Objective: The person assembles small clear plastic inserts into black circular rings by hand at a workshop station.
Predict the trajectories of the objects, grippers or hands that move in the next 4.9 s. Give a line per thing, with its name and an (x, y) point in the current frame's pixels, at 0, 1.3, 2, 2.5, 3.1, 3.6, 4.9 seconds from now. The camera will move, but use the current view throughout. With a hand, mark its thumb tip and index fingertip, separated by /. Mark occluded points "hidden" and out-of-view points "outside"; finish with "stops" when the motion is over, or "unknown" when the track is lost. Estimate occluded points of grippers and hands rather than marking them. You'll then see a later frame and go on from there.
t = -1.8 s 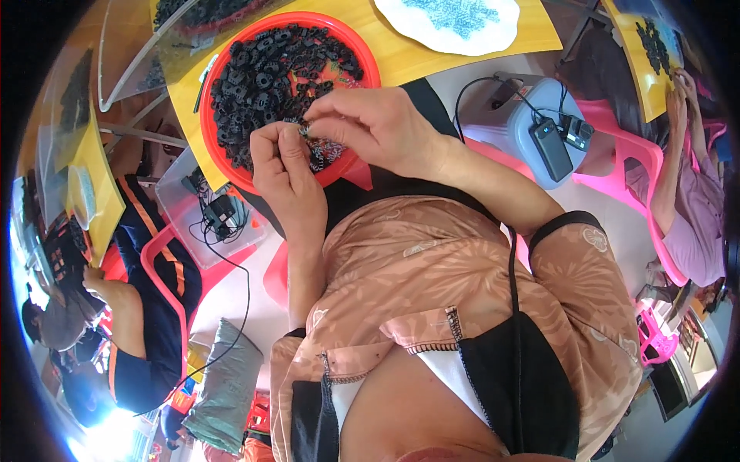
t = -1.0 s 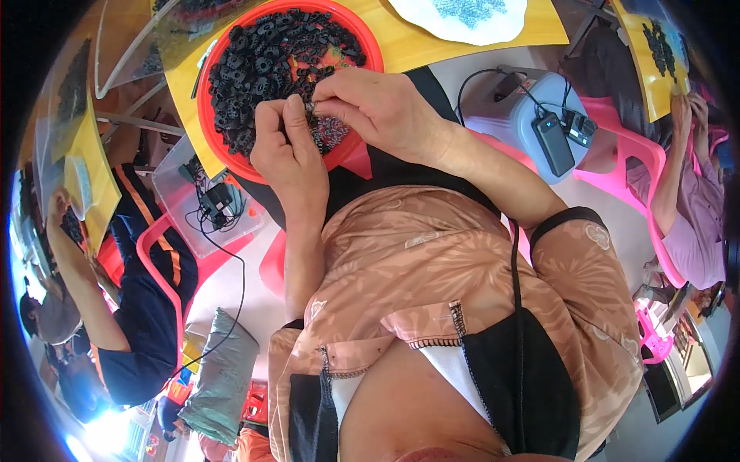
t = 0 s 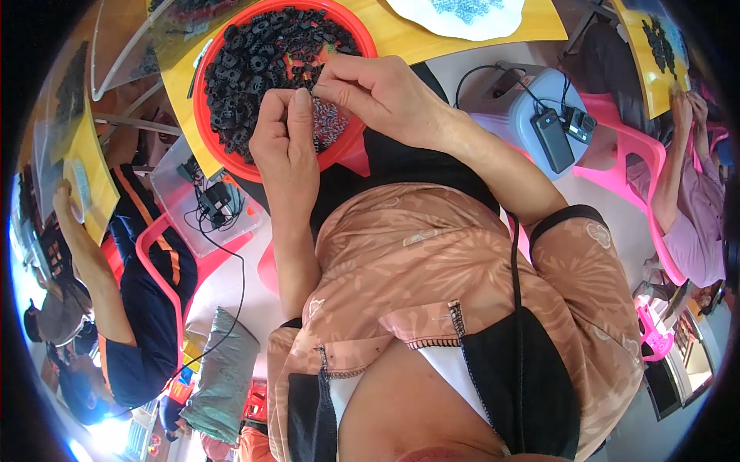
small tangle of metal springs: (312, 96) (318, 106) (323, 116) (326, 109) (320, 105) (305, 105) (314, 100)
left hand: (300, 94)/(309, 109) (304, 108)/(305, 98) (335, 116)/(326, 115) (330, 117)/(318, 115) (323, 112)/(313, 106) (292, 105)/(294, 106) (313, 106)/(306, 103)
right hand: (324, 94)/(327, 90) (323, 92)/(331, 115) (342, 65)/(343, 49) (342, 66)/(344, 54) (325, 91)/(329, 110) (327, 92)/(317, 78) (320, 92)/(325, 117)

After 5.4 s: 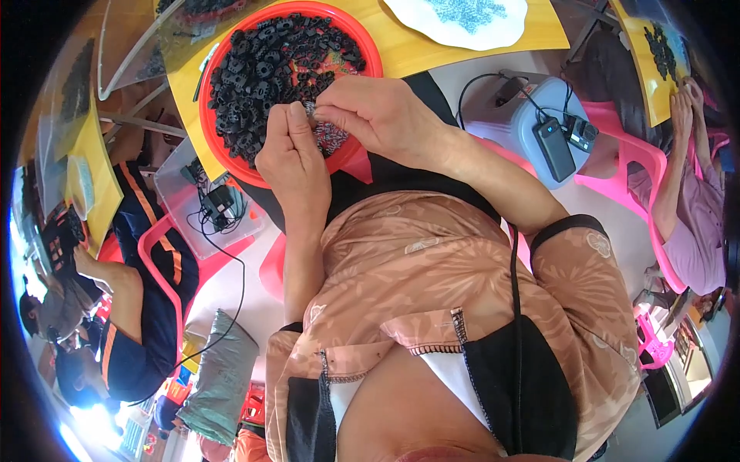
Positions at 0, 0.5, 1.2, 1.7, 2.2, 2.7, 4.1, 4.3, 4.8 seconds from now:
small tangle of metal springs: (311, 110) (316, 112) (327, 108) (320, 114) (324, 110) (311, 118) hidden hidden hidden
left hand: (294, 106)/(304, 124) (321, 117)/(307, 104) (323, 122)/(316, 101) (333, 119)/(320, 108) (320, 118)/(313, 110) (299, 116)/(313, 134) (320, 116)/(307, 125) (301, 120)/(290, 128) (325, 147)/(307, 147)
right hand: (322, 121)/(329, 112) (326, 108)/(339, 118) (329, 92)/(343, 122) (328, 96)/(337, 124) (326, 100)/(338, 126) (328, 119)/(324, 108) (465, 293)/(458, 265) (587, 442)/(553, 420) (587, 461)/(557, 442)

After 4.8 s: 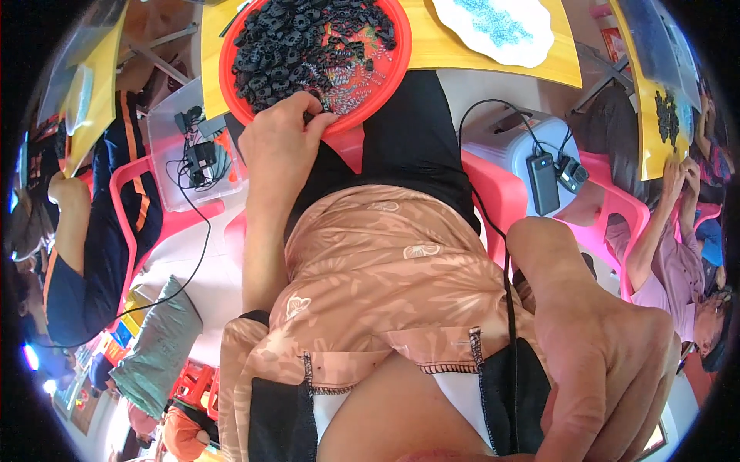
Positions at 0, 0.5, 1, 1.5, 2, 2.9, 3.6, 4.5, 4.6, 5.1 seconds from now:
left hand: (330, 114)/(312, 110) (316, 104)/(309, 99) (299, 83)/(295, 75) (302, 121)/(293, 114) (315, 98)/(309, 86) (324, 96)/(315, 89) (286, 108)/(280, 103) (299, 88)/(299, 81) (295, 87)/(298, 79) (292, 86)/(297, 79)
right hand: (598, 450)/(552, 438) (366, 57)/(374, 96) (321, 72)/(319, 75) (338, 69)/(338, 68) (343, 71)/(346, 71) (335, 84)/(336, 98) (336, 82)/(337, 93) (345, 78)/(349, 73) stops

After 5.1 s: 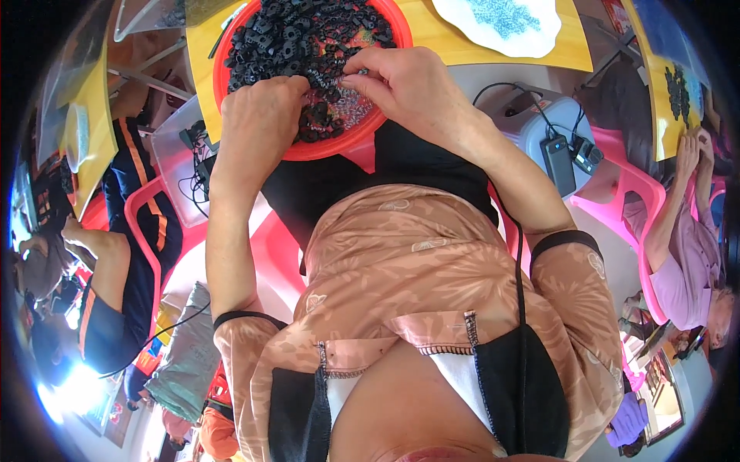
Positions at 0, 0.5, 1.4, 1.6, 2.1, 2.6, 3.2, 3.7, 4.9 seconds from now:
black plastic ring housing: hidden hidden hidden (299, 88) (290, 95) (281, 103) (301, 102) (321, 123) (294, 103)
small metal spring: hidden (338, 79) (324, 88) (339, 76) (329, 94) (335, 71) (318, 97) (329, 119) hidden
left hand: (295, 97)/(300, 89) (300, 86)/(297, 81) (305, 86)/(309, 81) (289, 83)/(294, 80) (319, 96)/(322, 90) (280, 101)/(281, 83) (293, 106)/(296, 83) (314, 125)/(318, 106) (284, 107)/(293, 95)
right hand: (352, 83)/(354, 74) (350, 77)/(351, 74) (335, 98)/(336, 110) (345, 87)/(347, 80) (338, 104)/(339, 109) (352, 75)/(349, 80) (337, 96)/(334, 90) (341, 125)/(344, 124) (320, 69)/(324, 68)

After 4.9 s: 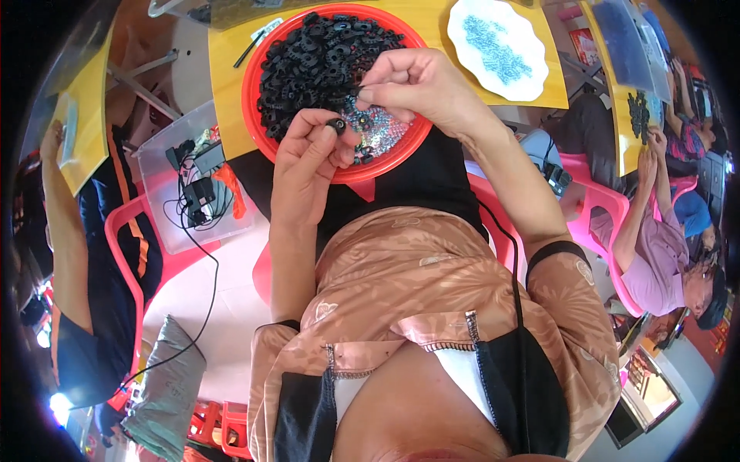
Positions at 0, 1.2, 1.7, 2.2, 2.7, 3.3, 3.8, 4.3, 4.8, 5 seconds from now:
black plastic ring housing: (335, 126) (330, 124) (344, 130) (350, 136) (360, 146) (353, 147) (372, 159) (367, 148) (400, 178) (401, 180)
small black plastic insert: (356, 90) (342, 116) (354, 127) hidden hidden hidden hidden hidden hidden hidden
left hand: (326, 129)/(333, 119) (330, 128)/(326, 119) (341, 133)/(338, 126) (349, 138)/(344, 132) (355, 145)/(350, 140) (350, 144)/(346, 137) (368, 149)/(359, 113) (359, 140)/(373, 127) (389, 171)/(401, 166) (391, 176)/(406, 165)
right hand: (366, 97)/(367, 97) (354, 116)/(340, 104) (366, 129)/(353, 125) (368, 137)/(360, 129) (378, 146)/(378, 147) (369, 155)/(370, 154) (389, 185)/(364, 158) (381, 183)/(375, 137) (410, 188)/(416, 148) (407, 192)/(418, 152)

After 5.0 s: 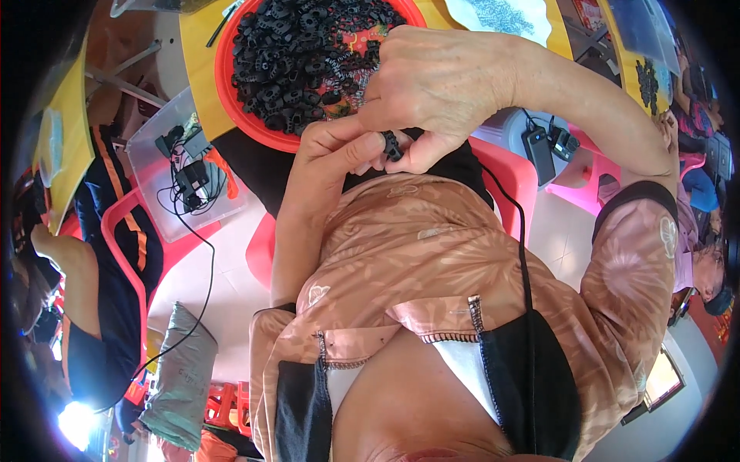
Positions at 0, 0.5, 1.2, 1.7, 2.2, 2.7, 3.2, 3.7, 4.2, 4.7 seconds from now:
small tangle of metal springs: hidden hidden hidden hidden (328, 81) (332, 88) (328, 86) (327, 87) (322, 99) (322, 95)
left hand: (379, 142)/(396, 129) (385, 140)/(403, 136) (282, 95)/(299, 83) (276, 97)/(292, 82) (324, 90)/(320, 74) (323, 95)/(323, 86) (331, 96)/(322, 76) (320, 98)/(319, 86) (305, 95)/(321, 109) (301, 93)/(320, 101)
right hand: (398, 158)/(408, 113) (406, 166)/(429, 121) outside (339, 73)/(348, 62) (342, 90)/(352, 77) (341, 81)/(345, 80) (337, 89)/(334, 92) (337, 86)/(335, 88) (339, 86)/(333, 89) (356, 77)/(349, 76)

